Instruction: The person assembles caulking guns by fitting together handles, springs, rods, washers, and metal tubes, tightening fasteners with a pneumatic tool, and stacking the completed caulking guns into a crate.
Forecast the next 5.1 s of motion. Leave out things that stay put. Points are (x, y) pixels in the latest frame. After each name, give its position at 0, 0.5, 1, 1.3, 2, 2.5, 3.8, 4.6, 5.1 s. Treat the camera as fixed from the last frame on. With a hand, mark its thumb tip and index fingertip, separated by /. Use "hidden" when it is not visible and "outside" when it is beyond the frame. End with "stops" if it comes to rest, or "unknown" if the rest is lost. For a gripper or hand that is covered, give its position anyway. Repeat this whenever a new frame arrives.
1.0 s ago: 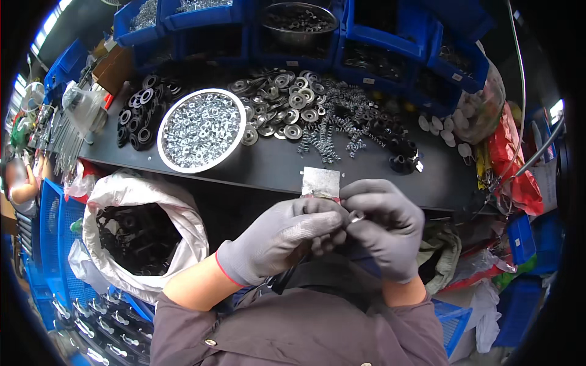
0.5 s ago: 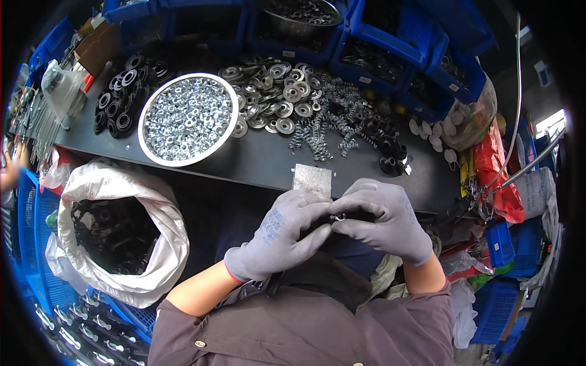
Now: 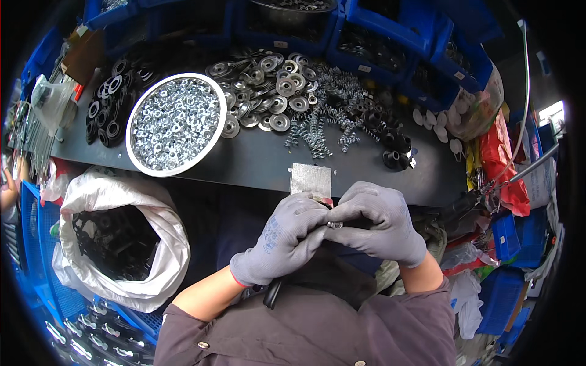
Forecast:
black caulking gun frame with rod: (316, 233) (316, 225) (316, 222) (319, 222) (317, 222) (316, 228) stops
small silver flange nut: (335, 224) (331, 226) (329, 223) (326, 222) (324, 223) (322, 223) (322, 223) hidden hidden
white plastic disc: hidden hidden hidden hidden hidden hidden hidden (430, 127) (351, 180)
left hand: (322, 234)/(333, 219) (323, 233)/(333, 225) (324, 227)/(329, 223) (322, 229)/(329, 222) (320, 230)/(327, 219) (278, 171)/(280, 155) (271, 137)/(266, 124) (314, 211)/(311, 210) (285, 214)/(282, 191)
right hand: (332, 235)/(331, 219) (365, 247)/(363, 226) (361, 236)/(346, 212) (378, 215)/(355, 212) (371, 210)/(354, 194) (379, 182)/(376, 198) (372, 183)/(373, 193) (422, 132)/(427, 124) (345, 199)/(354, 170)

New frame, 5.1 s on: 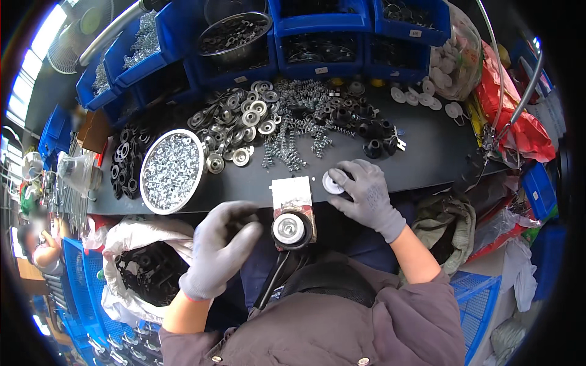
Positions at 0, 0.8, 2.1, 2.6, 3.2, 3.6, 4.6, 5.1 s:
black caulking gun frame with rod: (293, 234) (293, 234) (293, 234) (293, 234) (295, 229) (314, 226) (303, 222) (318, 217)
white plastic disc: (333, 182) (340, 181) (295, 230) (288, 234) (315, 235) (342, 218) (414, 147) (387, 154)
small silver flange nut: hidden hidden hidden (289, 234) (316, 236) (345, 219) (420, 146) (408, 164)
left hand: (254, 227)/(252, 209) (173, 187)/(166, 177) (273, 242)/(291, 233) (247, 249)/(238, 219) (308, 243)/(306, 222) (291, 209)/(300, 212) (274, 229)/(280, 212) (285, 231)/(285, 209)
right hand: (335, 201)/(335, 171) (343, 194)/(341, 177) (292, 249)/(287, 215) (331, 239)/(325, 202) (351, 214)/(343, 225) (316, 236)/(316, 213) (299, 237)/(300, 195) (386, 203)/(364, 202)

